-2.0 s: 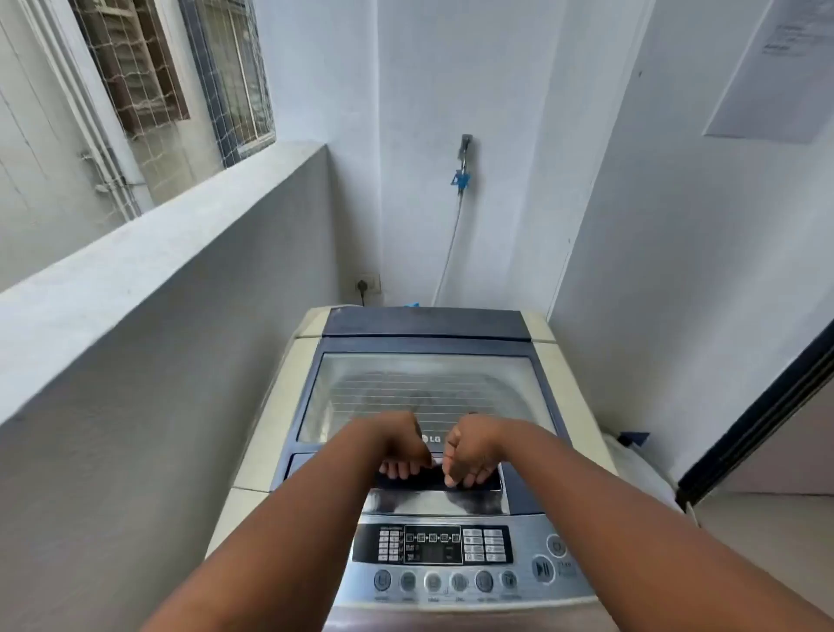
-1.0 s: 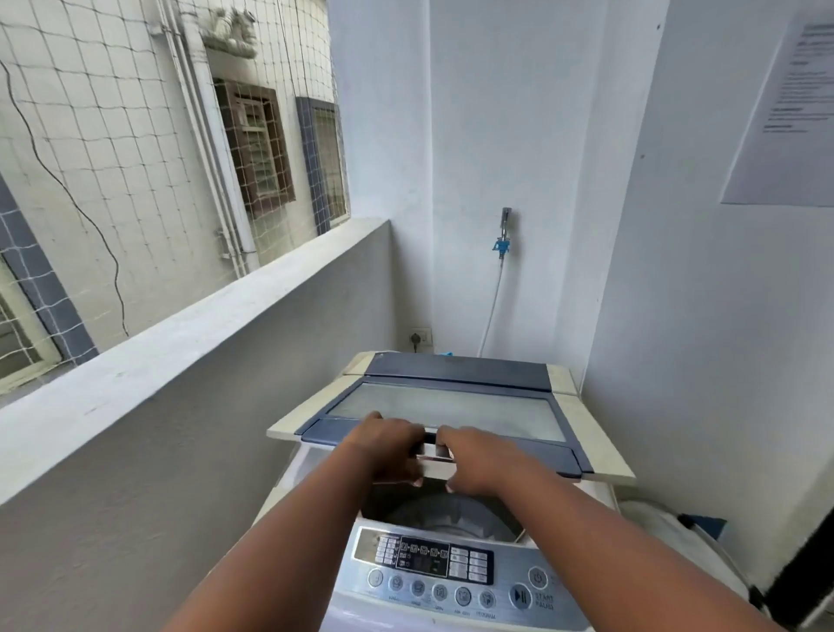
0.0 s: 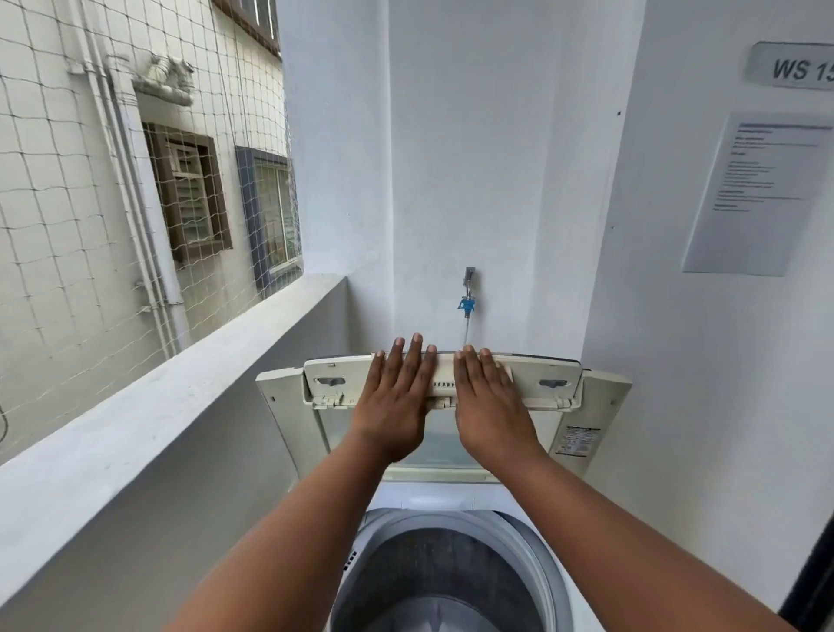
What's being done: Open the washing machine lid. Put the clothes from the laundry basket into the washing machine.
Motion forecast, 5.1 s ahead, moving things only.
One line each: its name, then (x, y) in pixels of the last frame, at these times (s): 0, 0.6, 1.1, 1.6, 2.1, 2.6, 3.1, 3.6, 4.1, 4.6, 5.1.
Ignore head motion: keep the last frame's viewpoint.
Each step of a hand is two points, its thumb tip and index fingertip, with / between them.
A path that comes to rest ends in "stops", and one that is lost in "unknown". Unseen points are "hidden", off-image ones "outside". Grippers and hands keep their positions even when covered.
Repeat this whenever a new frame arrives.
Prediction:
washing machine lid with glass window: (440, 424) (439, 402) (439, 402) (420, 393) stops
left hand: (426, 400)/(426, 352) (433, 394)/(410, 337) (442, 404)/(413, 350) (509, 482)/(480, 417) (789, 602)/(712, 513) (805, 628)/(732, 554) (730, 611)/(674, 560) outside outside outside outside
right hand: (467, 409)/(465, 358) (440, 381)/(462, 332) (448, 404)/(470, 353) (517, 494)/(542, 435) (806, 612)/(820, 542) outside/(825, 575) (760, 623)/(754, 578) outside outside outside outside

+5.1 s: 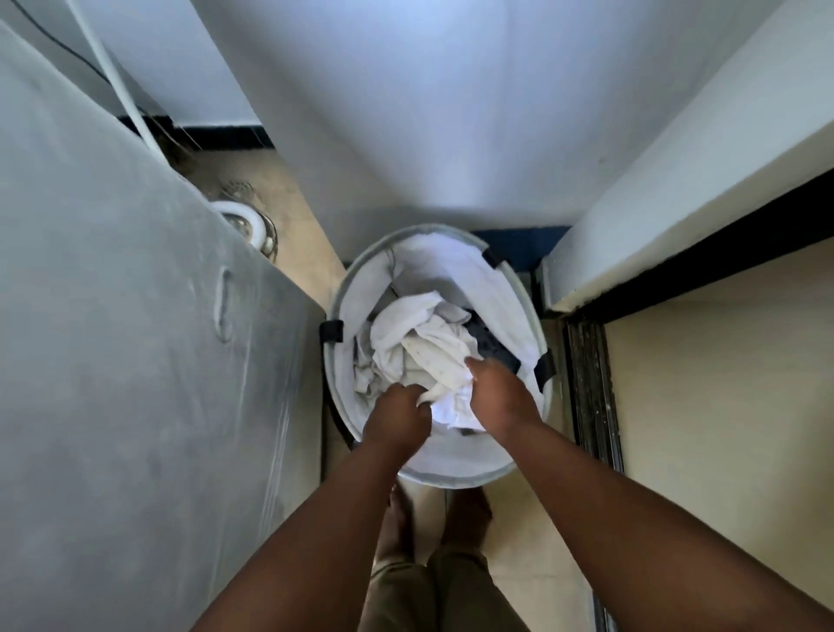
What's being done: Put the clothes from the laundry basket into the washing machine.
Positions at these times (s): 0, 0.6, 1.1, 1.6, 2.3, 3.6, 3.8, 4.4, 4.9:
off-white cloth: (440, 365) (440, 342) hidden hidden outside hidden hidden hidden hidden
left hand: (423, 403)/(426, 395) (310, 291)/(333, 276) unknown
right hand: (480, 383)/(466, 357) (513, 262)/(466, 232) unknown

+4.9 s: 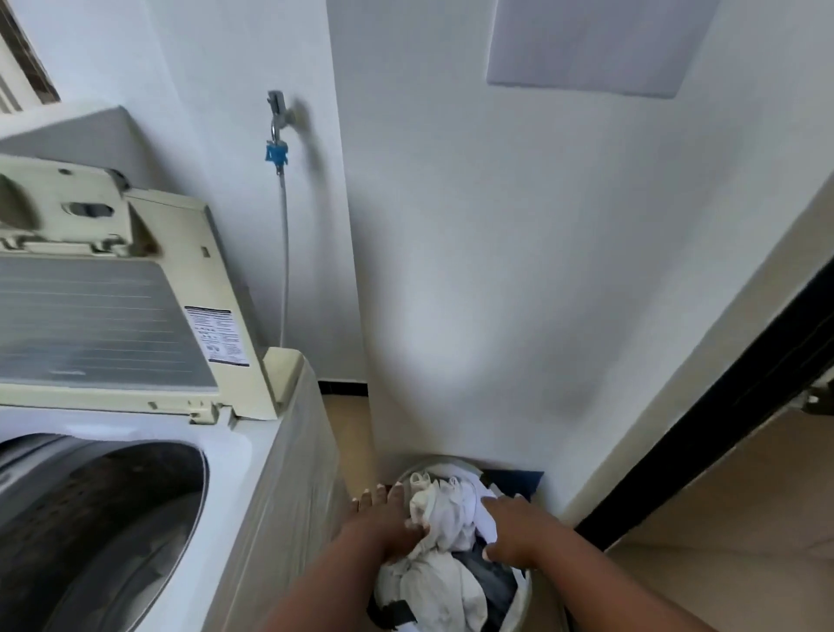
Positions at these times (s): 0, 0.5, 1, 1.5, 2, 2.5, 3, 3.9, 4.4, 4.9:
white garment: (446, 511) (446, 511) (439, 500) (432, 511) (441, 515) (451, 525) (313, 523) (31, 522) (119, 569) (96, 597)
left hand: (425, 517)/(395, 476) (435, 533)/(414, 496) (447, 518)/(412, 489) (429, 519)/(422, 506) (434, 521)/(439, 514) (443, 499)/(455, 491) (235, 508)/(268, 489) outside (61, 563)/(63, 563) (59, 550)/(57, 495)
right hand: (483, 547)/(485, 502) (453, 523)/(453, 507) (439, 517)/(454, 500) (432, 536)/(436, 513) (454, 527)/(457, 521) (453, 527)/(473, 484) (303, 517)/(291, 490) outside/(9, 489) (80, 532)/(96, 536) (50, 572)/(122, 515)

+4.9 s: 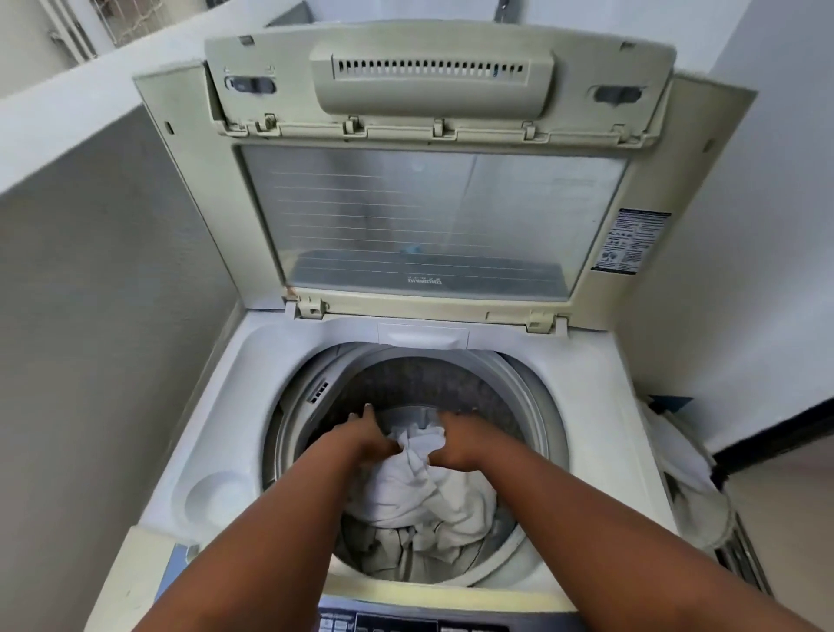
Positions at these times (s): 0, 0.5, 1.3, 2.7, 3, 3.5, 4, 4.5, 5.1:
white garment: (417, 482) (459, 509) stops
white crumpled garment: (616, 497) (616, 497) (616, 497) (616, 497) (616, 497) (593, 487) (597, 480) (636, 470) (767, 418)
left hand: (403, 441)/(364, 398) (484, 456)/(437, 396) outside/(781, 459) (642, 504)/(616, 471) (626, 514)/(592, 477) (591, 499)/(581, 459) (594, 476)/(586, 473) (623, 449)/(622, 447) (780, 377)/(764, 377)
right hand: (421, 457)/(435, 415) (493, 477)/(506, 406) outside (651, 510)/(645, 496) (623, 503)/(611, 484) (619, 487)/(599, 477) (619, 484)/(609, 477) (641, 466)/(635, 440) (760, 434)/(735, 427)

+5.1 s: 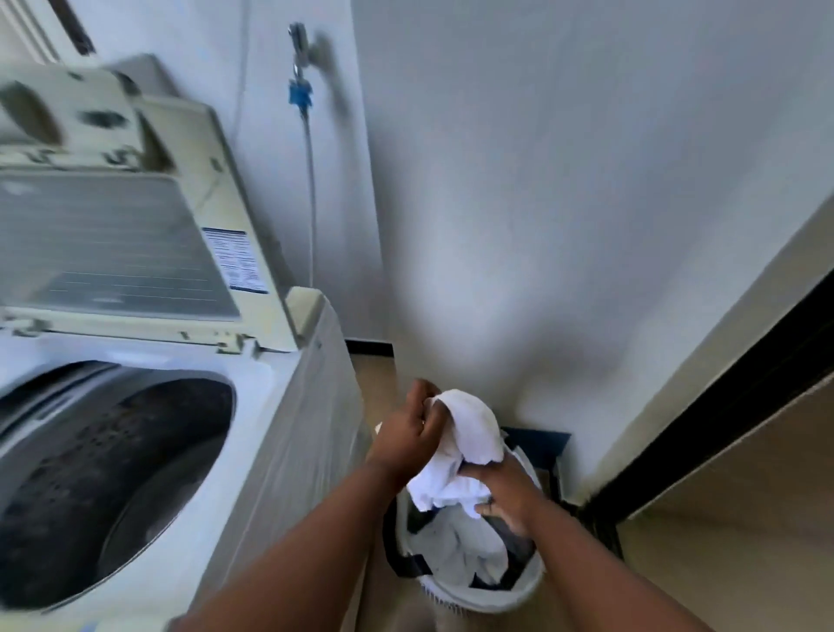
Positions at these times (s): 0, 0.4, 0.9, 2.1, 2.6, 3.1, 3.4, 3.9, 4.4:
white crumpled garment: (456, 450) (399, 445) outside (150, 484) (184, 499) (169, 515) stops
left hand: (442, 403)/(442, 403) (341, 409)/(326, 354) outside (116, 487)/(131, 485) (158, 523)/(160, 487) (129, 517)/(147, 454) (106, 475)/(117, 405) (297, 506)/(273, 391) (463, 507)/(426, 418)
right hand: (450, 467)/(456, 459) (393, 358)/(381, 362) outside (138, 466)/(157, 479) (161, 506)/(235, 476) (118, 513)/(184, 453) (94, 483)/(166, 403) (283, 522)/(340, 411) (460, 508)/(494, 433)

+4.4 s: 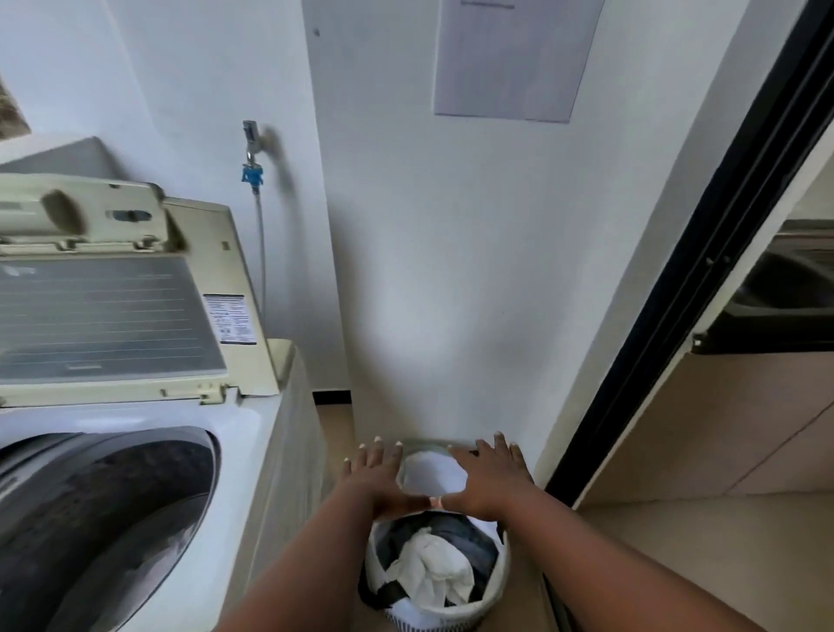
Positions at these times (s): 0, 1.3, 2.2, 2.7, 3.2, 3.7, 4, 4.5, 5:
small white garment: (433, 568) (433, 568) (422, 543) (436, 503) (398, 447) outside outside (69, 489) (131, 575)
left hand: (437, 497)/(396, 435) (442, 597)/(408, 561) (411, 565)/(400, 552) (411, 517)/(404, 482) (380, 402)/(345, 344) outside outside (58, 468)/(67, 457) (108, 567)/(119, 534)
right hand: (435, 497)/(452, 437) (432, 581)/(419, 569) (432, 550)/(426, 537) (460, 501)/(450, 493) (430, 426)/(407, 402) (52, 347)/(45, 314) outside (79, 486)/(81, 483) (135, 551)/(138, 525)

